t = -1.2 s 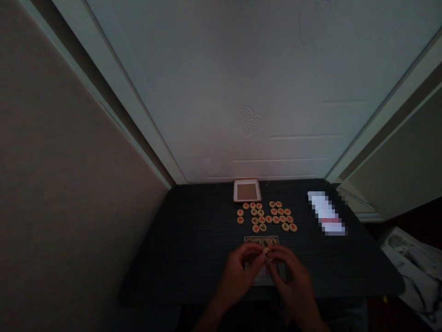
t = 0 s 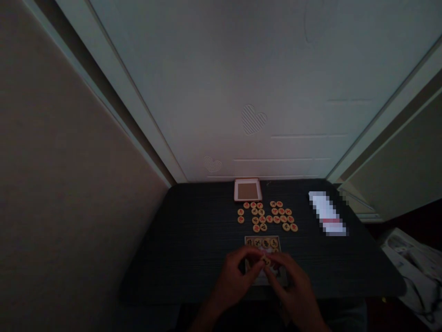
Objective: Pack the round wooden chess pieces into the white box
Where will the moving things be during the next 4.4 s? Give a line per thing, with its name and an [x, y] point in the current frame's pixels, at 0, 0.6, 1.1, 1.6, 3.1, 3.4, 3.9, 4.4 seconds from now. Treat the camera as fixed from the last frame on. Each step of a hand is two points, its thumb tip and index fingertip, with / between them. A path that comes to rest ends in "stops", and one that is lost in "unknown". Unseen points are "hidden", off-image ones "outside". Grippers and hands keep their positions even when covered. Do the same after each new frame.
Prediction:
round wooden chess piece: [266, 261] [266, 259] [269, 257] [276, 248] [267, 253] stops
left hand: [263, 264]/[264, 258] [263, 261]/[268, 256] [260, 258]/[266, 251] [246, 256]/[250, 252] [247, 257]/[251, 254] [247, 256]/[251, 254] [246, 250]/[249, 249] [247, 244]/[250, 241]
right hand: [267, 272]/[265, 259] [270, 271]/[266, 264] [271, 268]/[268, 259] [283, 257]/[276, 246] [276, 259]/[273, 253] [280, 257]/[276, 252] [287, 253]/[284, 247] [282, 254]/[281, 248]

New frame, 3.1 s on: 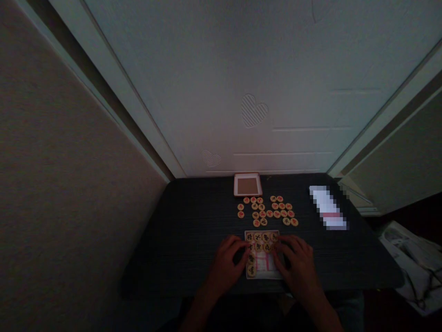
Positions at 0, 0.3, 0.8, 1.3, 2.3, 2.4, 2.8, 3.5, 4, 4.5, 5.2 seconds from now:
round wooden chess piece: [287, 221] [287, 221] [287, 221] [287, 221] [287, 221] [287, 221] [287, 221] [286, 227] [288, 231] [291, 235] [283, 241]
left hand: [248, 251]/[251, 248] [248, 251]/[251, 248] [246, 244]/[249, 244] [247, 239]/[250, 235] [243, 242]/[247, 249] stops
right hand: [276, 253]/[273, 247] [280, 251]/[276, 246] [287, 247]/[284, 241] [283, 248]/[281, 243] [293, 247]/[285, 242] [293, 248]/[285, 245] [292, 247]/[284, 242] [288, 244]/[283, 228] [286, 242]/[285, 230] [291, 241]/[292, 229] [284, 246]/[281, 236]

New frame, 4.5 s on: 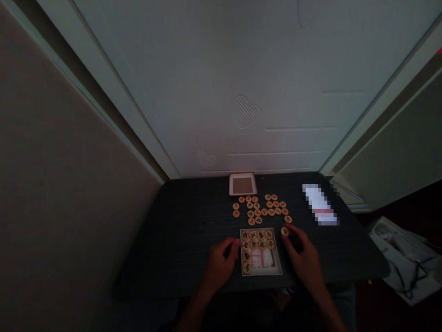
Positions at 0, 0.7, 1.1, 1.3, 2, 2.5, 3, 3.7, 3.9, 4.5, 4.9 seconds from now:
round wooden chess piece: [285, 232] [277, 238] [275, 245] [275, 243] [276, 245] [274, 253] stops
right hand: [285, 238]/[286, 227] [278, 243]/[275, 233] [273, 249]/[270, 240] [273, 250]/[271, 237] [278, 252]/[273, 244] [276, 262]/[271, 252] [274, 261]/[270, 257] [275, 260]/[272, 255] stops

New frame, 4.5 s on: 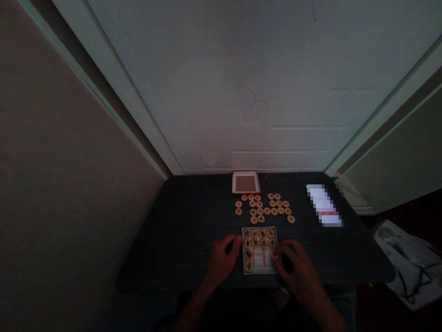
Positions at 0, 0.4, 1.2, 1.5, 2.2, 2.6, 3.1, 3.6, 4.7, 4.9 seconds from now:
round wooden chess piece: [271, 196] [271, 196] [271, 196] [271, 196] [271, 196] [269, 195] [269, 195] [262, 227] [264, 256] [268, 249]
left hand: [241, 239]/[244, 248] [241, 238]/[244, 247] [248, 250]/[250, 241] [248, 251]/[251, 241] [244, 243]/[248, 241] [243, 241]/[245, 241] [243, 240]/[245, 240] [242, 243]/[245, 245] [260, 255]/[264, 248] [262, 256]/[265, 247]
right hand: [277, 259]/[275, 256] [276, 258]/[274, 253] [275, 259]/[267, 250] [275, 259]/[268, 247] [279, 207]/[275, 202] [270, 192]/[267, 191] [268, 193]/[268, 193] [267, 235]/[261, 221] [264, 266]/[260, 249] [268, 257]/[266, 243]

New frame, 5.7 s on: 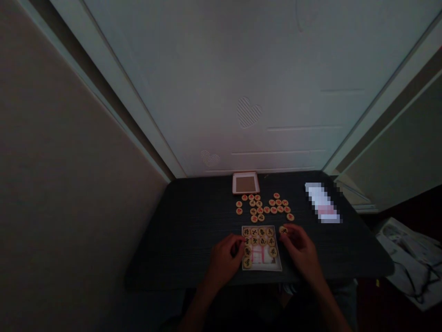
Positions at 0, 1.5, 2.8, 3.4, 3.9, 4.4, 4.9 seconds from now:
round wooden chess piece: [283, 231] [261, 245] [266, 248] [264, 245] [262, 243] [261, 243] [265, 250]
left hand: [243, 244]/[246, 243] [258, 245]/[261, 243] [263, 247]/[265, 243] [263, 246]/[264, 241] [266, 248]/[262, 242] [265, 249]/[267, 241] [263, 257]/[266, 249]
right hand: [283, 235]/[284, 227] [263, 256]/[258, 241] [267, 259]/[262, 245] [269, 255]/[264, 242] [272, 253]/[265, 244] [276, 248]/[274, 238] [276, 249]/[272, 237]

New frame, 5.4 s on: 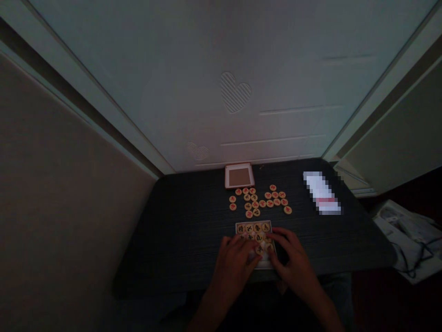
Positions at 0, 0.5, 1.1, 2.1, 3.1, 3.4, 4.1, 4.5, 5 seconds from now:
round wooden chess piece: [256, 213] [256, 213] [256, 213] [256, 213] [261, 216] [256, 215] [241, 214] [231, 219] [260, 246]
left hand: [259, 256]/[261, 249] [259, 255]/[261, 250] [247, 242]/[247, 235] [256, 222]/[262, 216] [265, 216]/[261, 215] [266, 217]/[262, 214] [241, 218]/[243, 208] [229, 220]/[236, 213] [259, 252]/[264, 244]
right hand: [272, 251]/[267, 236] [273, 250]/[267, 236] [267, 250]/[266, 236] [276, 250]/[268, 247] [282, 248]/[274, 247] [283, 247]/[274, 244] [276, 245]/[272, 240] [276, 242]/[272, 237] [264, 255]/[264, 250]

